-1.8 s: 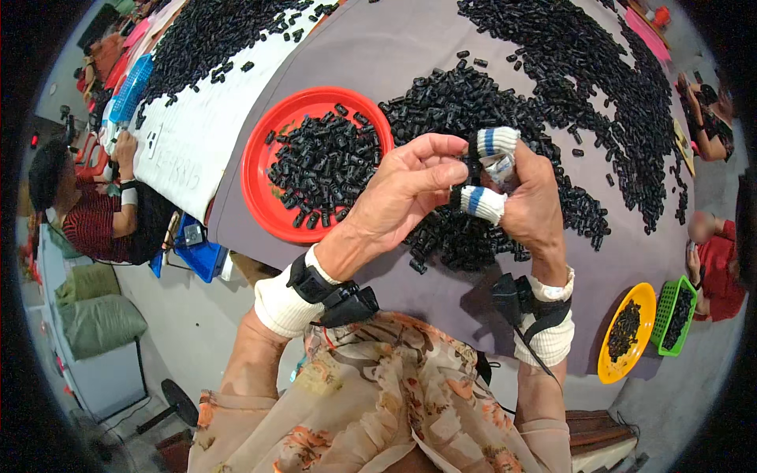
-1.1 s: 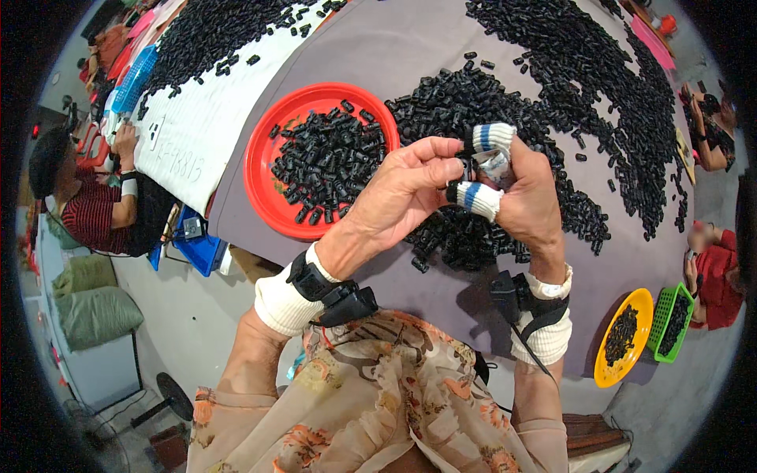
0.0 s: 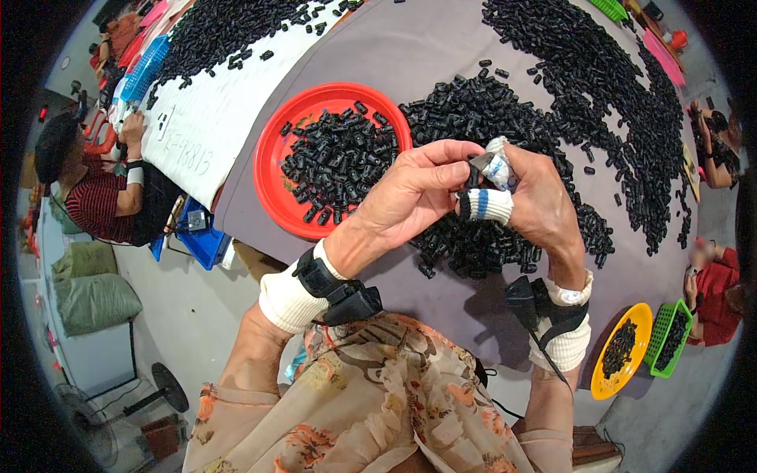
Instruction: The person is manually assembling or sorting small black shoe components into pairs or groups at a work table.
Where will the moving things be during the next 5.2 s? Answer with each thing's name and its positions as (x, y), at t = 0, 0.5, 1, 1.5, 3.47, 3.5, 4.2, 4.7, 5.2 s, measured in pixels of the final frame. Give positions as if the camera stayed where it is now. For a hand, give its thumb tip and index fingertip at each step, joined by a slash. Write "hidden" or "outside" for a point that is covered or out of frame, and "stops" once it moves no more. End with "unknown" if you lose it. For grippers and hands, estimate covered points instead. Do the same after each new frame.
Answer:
small black cylindrical shoe part: (473, 175) (469, 176) (470, 167) (466, 174) (470, 175) (470, 176) (464, 164) stops
left hand: (461, 162)/(480, 150) (457, 159)/(475, 151) (455, 153)/(474, 147) (452, 154)/(472, 148) (458, 156)/(475, 148) (457, 156)/(473, 148) (449, 152)/(467, 143) (454, 155)/(464, 146) (445, 150)/(466, 145)
right hand: (463, 199)/(491, 181) (458, 196)/(483, 180) (460, 197)/(485, 178) (457, 202)/(481, 181) (460, 195)/(488, 176) (459, 194)/(488, 175) (459, 190)/(482, 169) (458, 189)/(480, 165) (456, 194)/(481, 172)

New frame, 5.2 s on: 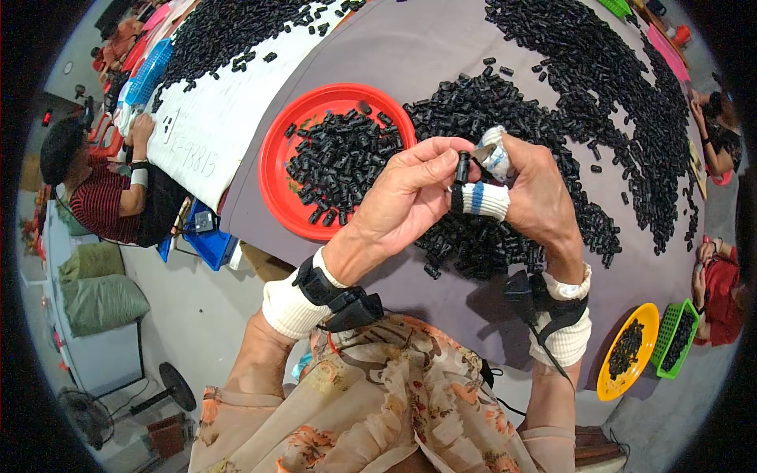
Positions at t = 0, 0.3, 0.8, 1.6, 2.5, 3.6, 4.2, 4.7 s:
small trimming knife with wrapped handle: (494, 161) (487, 164) (486, 166) (487, 169) (565, 169) (529, 168) (542, 157) (531, 156)
small black cylindrical shoe part: hidden hidden hidden hidden hidden (484, 175) (493, 157) (482, 144)
left hand: (447, 150)/(469, 146) (447, 152)/(465, 148) (448, 152)/(464, 148) (451, 153)/(465, 148) (352, 146)/(356, 133) (474, 184)/(468, 173) (476, 157)/(482, 153) (469, 133)/(484, 136)
right hand: (459, 195)/(485, 173) (453, 199)/(480, 176) (453, 199)/(480, 176) (454, 198)/(484, 177) (545, 170)/(546, 175) (489, 184)/(501, 164) (503, 169)/(506, 138) (487, 177)/(497, 127)

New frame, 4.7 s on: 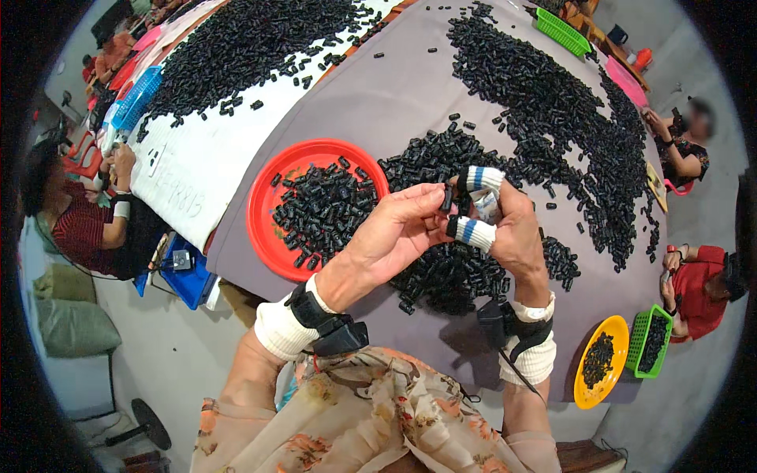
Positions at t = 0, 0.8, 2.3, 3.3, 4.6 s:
small trimming knife with wrapped handle: (486, 205) (485, 212) (471, 217) (467, 227) (469, 226)
small black cylindrical shoe part: (447, 197) (452, 210) (453, 224) stops
left hand: (436, 189)/(449, 191) (439, 195)/(451, 190) (441, 211)/(456, 201) stops
right hand: (451, 223)/(459, 182) (450, 227)/(464, 196) (443, 243)/(473, 221) (443, 246)/(459, 232) (444, 249)/(464, 231)

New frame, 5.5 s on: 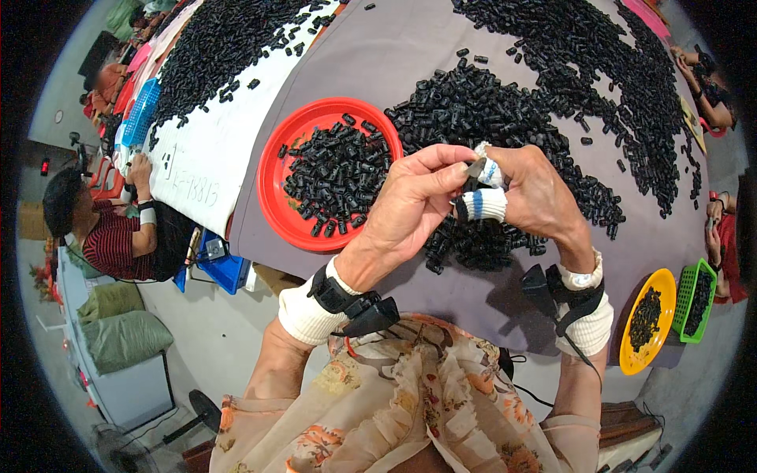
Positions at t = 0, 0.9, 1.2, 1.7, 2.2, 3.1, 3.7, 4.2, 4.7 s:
small trimming knife with wrapped handle: (487, 171) (490, 173) (512, 163) (522, 172) (526, 177) (528, 189) (525, 186) (517, 177) (504, 171)
small black cylindrical shoe part: (471, 181) (470, 180) (470, 176) (487, 177) (488, 178) (491, 184) (492, 179) (481, 175) (472, 172)
left hand: (458, 163)/(469, 153) (457, 159)/(472, 150) (454, 161)/(465, 152) (467, 166)/(483, 152) (470, 168)/(478, 156) (482, 182)/(482, 162) (478, 179)/(485, 173) (460, 171)/(477, 171) (454, 168)/(466, 172)
right hand: (462, 201)/(481, 180) (460, 208)/(486, 183) (476, 193)/(495, 154) (474, 203)/(482, 152) (479, 208)/(488, 154) (479, 214)/(495, 156) (482, 208)/(494, 158) (472, 200)/(488, 152) (465, 196)/(480, 151)

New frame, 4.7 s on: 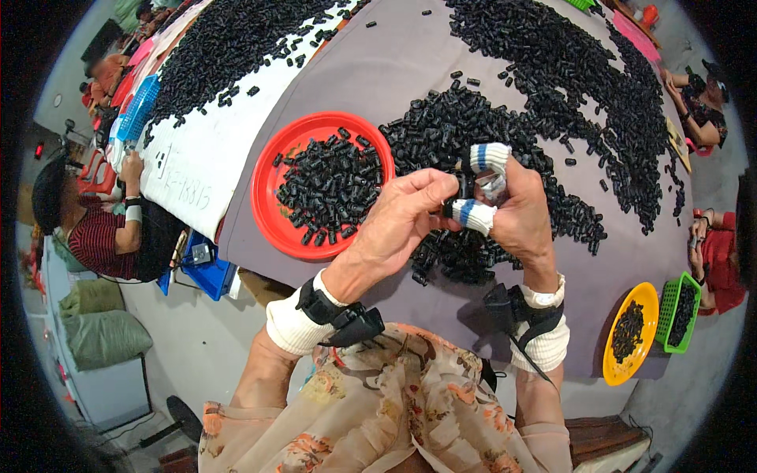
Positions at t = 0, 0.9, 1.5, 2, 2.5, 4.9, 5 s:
small trimming knife with wrapped handle: (491, 186) (478, 189) (457, 188) (537, 159) (558, 192) (464, 176) (464, 176)
small black cylindrical shoe part: (461, 186) (453, 187) (434, 198) hidden hidden hidden hidden
left hand: (445, 181)/(455, 186) (445, 185)/(451, 180) (432, 189)/(436, 194) (300, 171)/(304, 177) (460, 275)/(481, 261) (429, 169)/(449, 161) (429, 169)/(447, 162)
right hand: (453, 208)/(469, 167) (449, 206)/(459, 167) (432, 207)/(439, 169) (507, 171)/(510, 158) (536, 194)/(539, 194) (436, 210)/(464, 184) (434, 211)/(463, 186)

